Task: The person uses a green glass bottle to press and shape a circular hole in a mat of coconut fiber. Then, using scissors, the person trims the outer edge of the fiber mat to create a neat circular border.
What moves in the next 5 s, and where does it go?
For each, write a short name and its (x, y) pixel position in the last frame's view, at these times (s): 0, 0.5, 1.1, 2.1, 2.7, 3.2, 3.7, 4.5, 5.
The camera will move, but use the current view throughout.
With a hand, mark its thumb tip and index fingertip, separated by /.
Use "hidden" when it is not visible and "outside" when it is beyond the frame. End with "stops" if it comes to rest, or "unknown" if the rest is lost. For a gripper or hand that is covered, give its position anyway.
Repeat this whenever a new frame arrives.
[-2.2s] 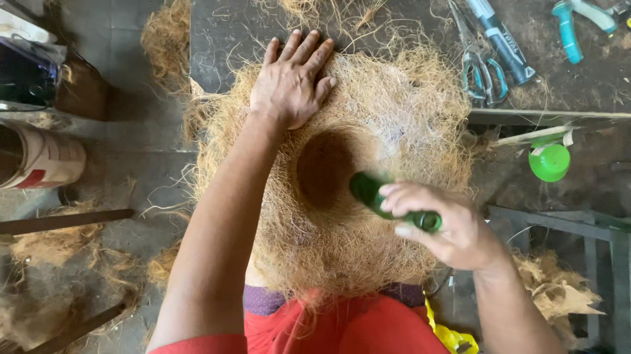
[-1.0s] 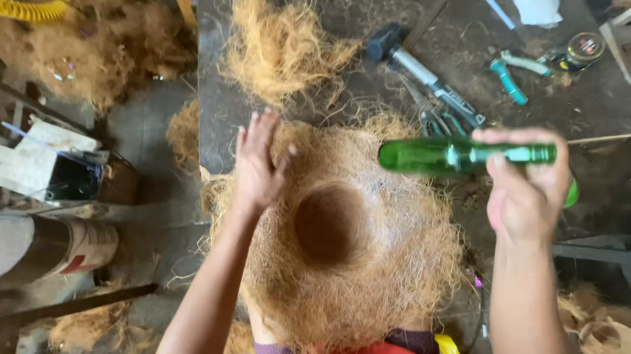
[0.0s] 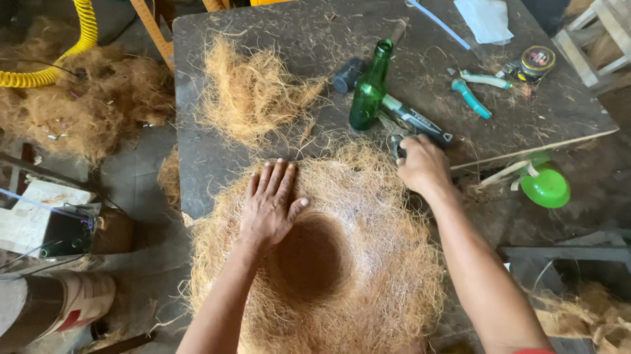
teal-handled scissors: (397, 141) (405, 147) (433, 205) (409, 279) (409, 275) (409, 268) (407, 268) (341, 219) (346, 215)
hat-shaped coconut fiber mat: (312, 258) (312, 258) (293, 293) (289, 295) (294, 294) (292, 289) (288, 285) (248, 291) (248, 285)
left hand: (310, 201)/(292, 167) (334, 218)/(326, 182) (356, 264)/(345, 222) (397, 294)/(387, 247) (399, 301)/(393, 253) (398, 308)/(398, 259) (394, 314)/(397, 266) (340, 276)/(331, 229) (196, 230)/(151, 220)
right hand: (401, 166)/(399, 152) (413, 159)/(416, 157) (454, 224)/(449, 196) (419, 296)/(404, 275) (419, 294)/(409, 279) (417, 289)/(407, 273) (413, 286)/(406, 272) (351, 225)/(341, 223) (354, 226)/(349, 219)

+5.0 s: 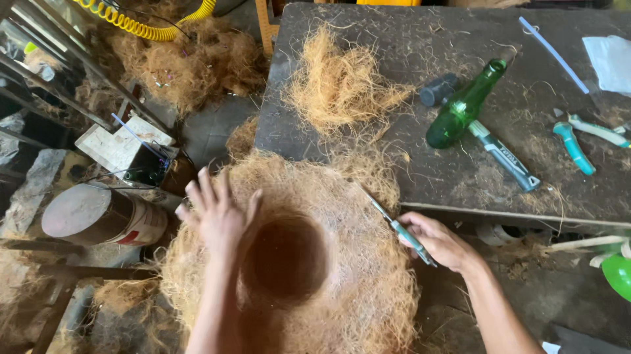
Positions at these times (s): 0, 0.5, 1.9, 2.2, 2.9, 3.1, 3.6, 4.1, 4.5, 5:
teal-handled scissors: (395, 225) (392, 223) (386, 214) (385, 213) (391, 219) (393, 217) (387, 212) (417, 191) (461, 230) (391, 206)
hat-shaped coconut fiber mat: (286, 258) (279, 249) (276, 233) (281, 237) (286, 238) (288, 239) (289, 238) (288, 240) (290, 241) (287, 247)
trimmed strip of coconut fiber: hidden hidden hidden hidden (384, 155) (384, 155) (384, 155) (393, 136) (410, 140) (410, 140)
left hand: (257, 192)/(224, 171) (254, 224)/(211, 178) (342, 192)/(310, 163) (350, 202)/(320, 169) (356, 213)/(328, 174) (359, 214)/(331, 175) (361, 217)/(334, 177) (357, 217)/(331, 175) (318, 221)/(295, 184) (252, 237)/(227, 197)
right hand: (401, 238)/(397, 230) (395, 236)/(393, 228) (395, 227)/(390, 222) (391, 224)/(391, 218) (399, 229)/(397, 222) (404, 226)/(400, 219) (399, 225)/(394, 213) (431, 206)/(421, 204) (479, 249)/(462, 233) (387, 219)/(388, 197)

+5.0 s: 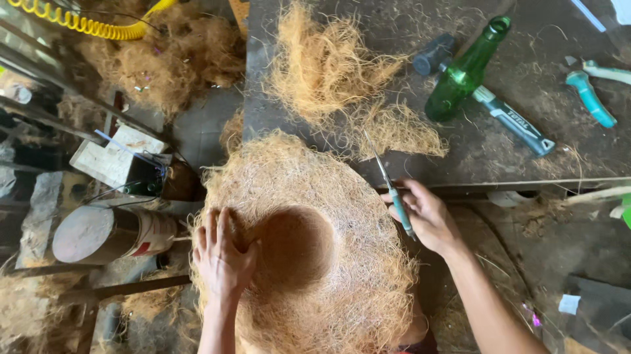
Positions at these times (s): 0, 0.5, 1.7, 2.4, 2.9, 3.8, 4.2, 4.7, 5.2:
teal-handled scissors: (393, 193) (408, 231) (392, 224) (392, 204) (388, 201) (388, 199) (393, 199) (440, 217) (446, 216)
hat-shaped coconut fiber mat: (293, 249) (283, 242) (284, 238) (284, 236) (286, 237) (291, 242) (291, 245) (291, 252) (279, 242)
left hand: (256, 243)/(224, 208) (258, 207)/(245, 168) (358, 197)/(339, 164) (358, 197)/(333, 163) (362, 208)/(342, 170) (372, 225)/(354, 182) (362, 234)/(343, 192) (257, 262)/(208, 229) (245, 239)/(216, 190)
right hand: (391, 208)/(390, 183) (414, 249)/(404, 229) (399, 240)/(396, 229) (402, 214)/(396, 210) (394, 212)/(392, 205) (393, 210)/(391, 203) (402, 209)/(397, 205) (455, 230)/(435, 218) (461, 236)/(444, 225)

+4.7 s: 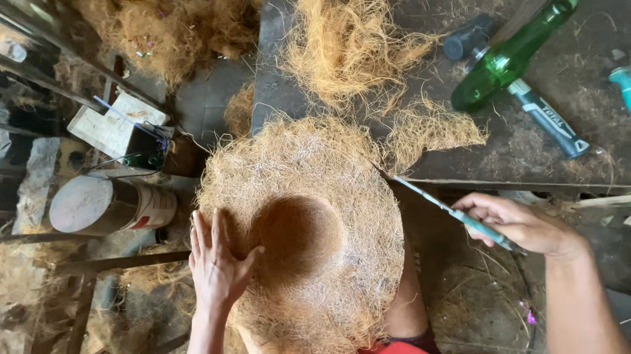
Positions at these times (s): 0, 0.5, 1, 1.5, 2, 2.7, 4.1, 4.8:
teal-handled scissors: (457, 214) (464, 215) (466, 183) (440, 231) (397, 196) (408, 200) (423, 208) (407, 190)
hat-shaped coconut fiber mat: (299, 239) (287, 227) (280, 227) (280, 227) (287, 223) (289, 225) (299, 236) (301, 238)
left hand: (263, 247)/(213, 208) (251, 222)/(224, 168) (366, 194)/(356, 155) (369, 189)/(354, 152) (371, 192)/(364, 159) (373, 199)/(362, 161) (377, 204)/(361, 167) (380, 210)/(367, 169)
right hand: (473, 229)/(452, 215) (478, 237)/(461, 223) (479, 203)/(464, 191) (455, 251)/(439, 239) (407, 209)/(402, 202) (418, 212)/(412, 206) (433, 220)/(424, 212) (415, 201)/(413, 194)

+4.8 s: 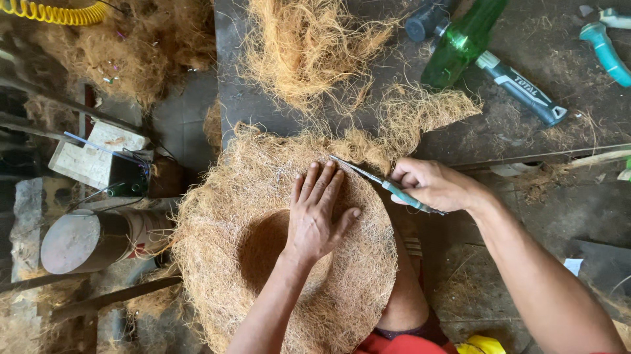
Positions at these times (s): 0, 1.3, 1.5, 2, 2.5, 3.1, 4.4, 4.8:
teal-handled scissors: (385, 185) (408, 212) (410, 208) (391, 193) (384, 194) (382, 192) (393, 168) (412, 185)
hat-shaped coconut fiber mat: (285, 253) (270, 243) (262, 246) (265, 242) (267, 238) (270, 239) (274, 244) (273, 250)
left hand: (360, 211)/(341, 171) (236, 229)/(198, 192) (314, 214)/(307, 178) (342, 190)/(329, 158) (344, 189)/(335, 162) (343, 189)/(336, 163) (353, 230)/(345, 198) (256, 266)/(213, 244)
right hand: (395, 195)/(393, 188) (418, 233)/(403, 211) (420, 225)/(409, 205) (404, 206)/(395, 194) (397, 205)/(390, 194) (391, 203)/(387, 194) (404, 185)/(400, 176) (425, 205)/(405, 186)

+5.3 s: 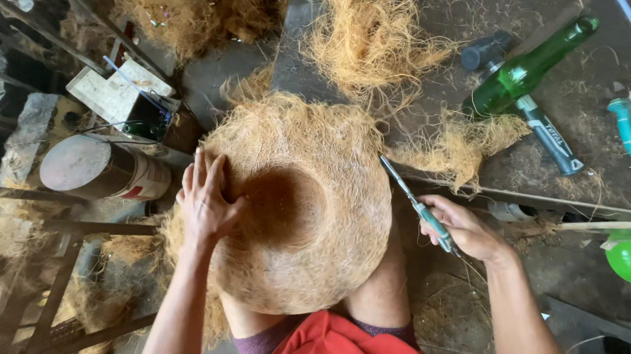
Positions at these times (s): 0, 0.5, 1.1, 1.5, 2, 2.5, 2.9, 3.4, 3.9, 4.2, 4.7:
teal-handled scissors: (419, 206) (410, 199) (407, 191) (411, 189) (402, 188) (416, 182) (433, 160) (436, 168) (460, 201) (440, 227) (396, 197)
hat-shaped coconut fiber mat: (282, 206) (284, 204) (287, 203) (290, 205) (292, 208) (293, 207) (292, 215) (277, 206) (275, 203) (276, 203) (280, 201)
left hand: (247, 200)/(222, 157) (352, 196)/(354, 162) (368, 182)/(370, 154) (368, 183)/(371, 154) (373, 197)/(380, 168) (362, 207)/(357, 170) (258, 226)/(215, 183) (239, 201)/(219, 146) (351, 194)/(349, 155) (359, 184)/(353, 147) (360, 183)/(356, 149)
right hand: (426, 229)/(413, 207) (415, 216)/(404, 200) (414, 201)/(406, 196) (423, 200)/(413, 197) (415, 201)/(408, 194) (426, 199)/(418, 189) (444, 176)/(436, 167) (447, 182)/(437, 172) (476, 222)/(455, 200) (452, 246)/(436, 225) (406, 211)/(400, 200)

